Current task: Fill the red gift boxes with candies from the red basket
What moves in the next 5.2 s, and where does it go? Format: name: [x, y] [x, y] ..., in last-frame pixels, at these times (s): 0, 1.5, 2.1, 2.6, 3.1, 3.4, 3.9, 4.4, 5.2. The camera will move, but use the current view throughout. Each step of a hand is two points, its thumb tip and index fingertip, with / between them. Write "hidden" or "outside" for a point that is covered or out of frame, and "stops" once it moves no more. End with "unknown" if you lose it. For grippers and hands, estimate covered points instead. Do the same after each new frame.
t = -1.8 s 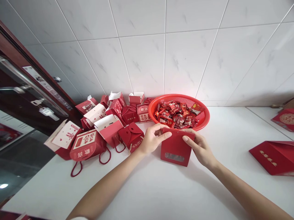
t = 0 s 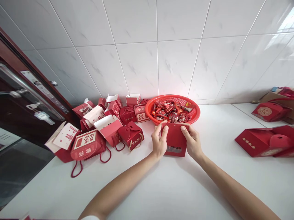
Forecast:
red gift box with clear window: [175, 140] [178, 142] [179, 145] [164, 120] [192, 148] [243, 125] [244, 131] [228, 130] [228, 130]
left hand: [167, 125]/[168, 124] [173, 125]/[172, 130] [171, 125]/[165, 132] [149, 107]/[144, 117] [181, 140]/[187, 137] [182, 141]/[187, 133] [178, 137]/[183, 138] [157, 119]/[162, 120] [108, 121]/[105, 126]
right hand: [181, 126]/[176, 126] [184, 127]/[181, 129] [184, 124]/[182, 127] [186, 122]/[177, 125] [198, 142]/[191, 141] [240, 132]/[239, 132] [253, 125]/[259, 130] unknown

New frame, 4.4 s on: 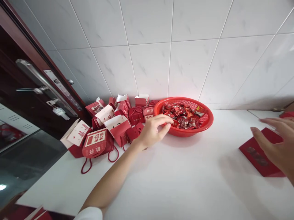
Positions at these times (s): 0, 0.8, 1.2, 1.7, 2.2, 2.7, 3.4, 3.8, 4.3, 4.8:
open red gift box with white interior and cord handles: [118, 129] [119, 127] [133, 101] [178, 154] [173, 150] [174, 156] [176, 152] [178, 159] [172, 155] [174, 158]
left hand: [169, 123]/[173, 125] [118, 121]/[115, 126] [120, 103]/[123, 102] [179, 161]/[181, 168] [173, 151]/[171, 156] [157, 159]/[167, 151] [166, 162]/[177, 136] [165, 164]/[183, 134] [162, 159]/[174, 130] [168, 156]/[176, 131]

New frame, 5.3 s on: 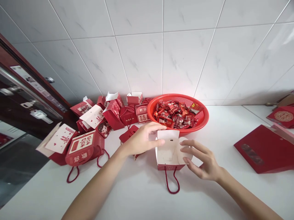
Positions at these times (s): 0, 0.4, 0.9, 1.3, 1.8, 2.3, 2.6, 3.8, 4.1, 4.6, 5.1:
small closed red gift box with tan handles: [130, 136] [130, 136] [130, 136] [130, 136] [130, 136] [130, 136] [130, 136] [135, 140] [126, 134] [120, 132] [120, 132]
small red candy with round white emblem: hidden hidden hidden hidden hidden [167, 107] [172, 109] [175, 111] [176, 109] [175, 111] [175, 111]
left hand: [166, 142]/[168, 129] [172, 153]/[176, 140] [167, 133]/[169, 126] [162, 111]/[163, 108] [165, 110]/[162, 109] [169, 104]/[162, 109] [172, 106]/[164, 114] [139, 139]/[136, 127] [142, 121]/[140, 114] [174, 110]/[173, 109] [173, 111]/[173, 110]
right hand: [186, 156]/[182, 153] [192, 123]/[189, 121] [191, 114]/[187, 112] [189, 113]/[183, 111] [189, 109]/[183, 108] [190, 106]/[183, 105] [188, 107]/[182, 106] [176, 110]/[176, 109] [178, 108]/[176, 107] [177, 110]/[175, 108] [177, 110]/[182, 112]

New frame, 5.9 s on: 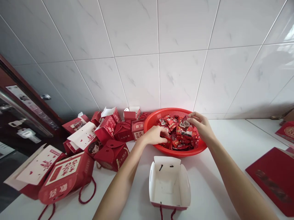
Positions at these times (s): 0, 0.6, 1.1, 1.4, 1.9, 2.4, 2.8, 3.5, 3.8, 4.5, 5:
red and yellow snack packet: [169, 125] [168, 126] [168, 126] [170, 128] [169, 123] [167, 125] [165, 125] [167, 129] [165, 127] [156, 117] [157, 117]
left hand: [166, 140]/[170, 138] [166, 119]/[164, 123] [177, 134]/[171, 122] [178, 138]/[173, 125] [177, 132]/[174, 126] [174, 127]/[173, 124] [170, 122]/[171, 121] [168, 119]/[167, 122] [164, 116]/[164, 118] [158, 116]/[155, 118] [161, 117]/[157, 119]
right hand: [186, 119]/[188, 120] [184, 118]/[186, 119] [172, 122]/[174, 123] [173, 124]/[175, 124] [173, 124]/[176, 123] [170, 132]/[172, 130] [170, 130]/[170, 128] [169, 132]/[171, 132] [168, 129]/[170, 129] [183, 130]/[183, 127] [186, 134]/[186, 130]

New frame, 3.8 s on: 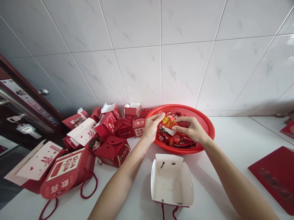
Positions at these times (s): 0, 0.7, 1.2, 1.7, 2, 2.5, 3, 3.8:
red and yellow snack packet: [167, 123] [158, 113] [159, 114] [163, 116] [164, 116] [167, 118] [164, 115] [164, 116]
left hand: [166, 112]/[166, 115] [160, 113]/[157, 115] [163, 114]/[159, 115] [167, 115]/[162, 117] [168, 115]/[165, 117] [172, 118]/[170, 120] [164, 115]/[164, 115] [163, 116]/[163, 116]
right hand: [171, 126]/[172, 126] [185, 127]/[186, 124] [188, 131]/[188, 127] [192, 127]/[193, 123] [190, 126]/[189, 122] [181, 129]/[179, 126] [175, 127]/[178, 127] [177, 124]/[180, 124]

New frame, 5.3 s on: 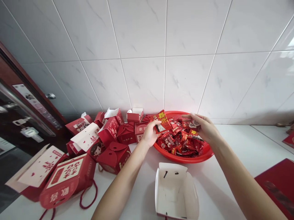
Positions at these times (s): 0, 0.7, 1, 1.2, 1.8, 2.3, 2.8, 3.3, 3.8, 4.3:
small red candy with round white emblem: [192, 125] [164, 115] [164, 116] [163, 116] [162, 115] [159, 114] [156, 113] stops
red and yellow snack packet: [161, 121] [154, 117] [155, 117] [155, 118] [154, 117] [155, 120] [154, 121] stops
small red and gold wrapped candy: hidden hidden hidden [172, 123] [176, 119] [161, 123] stops
left hand: [161, 121]/[159, 123] [164, 120]/[160, 117] [165, 121]/[160, 116] [164, 121]/[159, 117] [162, 119]/[158, 117] [158, 118]/[156, 117] [155, 118]/[153, 118] stops
right hand: [188, 113]/[183, 117] [171, 119]/[168, 118] [177, 134]/[171, 130] [172, 129]/[174, 130] [174, 122]/[175, 121] [170, 118]/[167, 118] [169, 145]/[167, 136] [178, 126]/[175, 123] [166, 149]/[162, 140] [172, 134]/[167, 131]

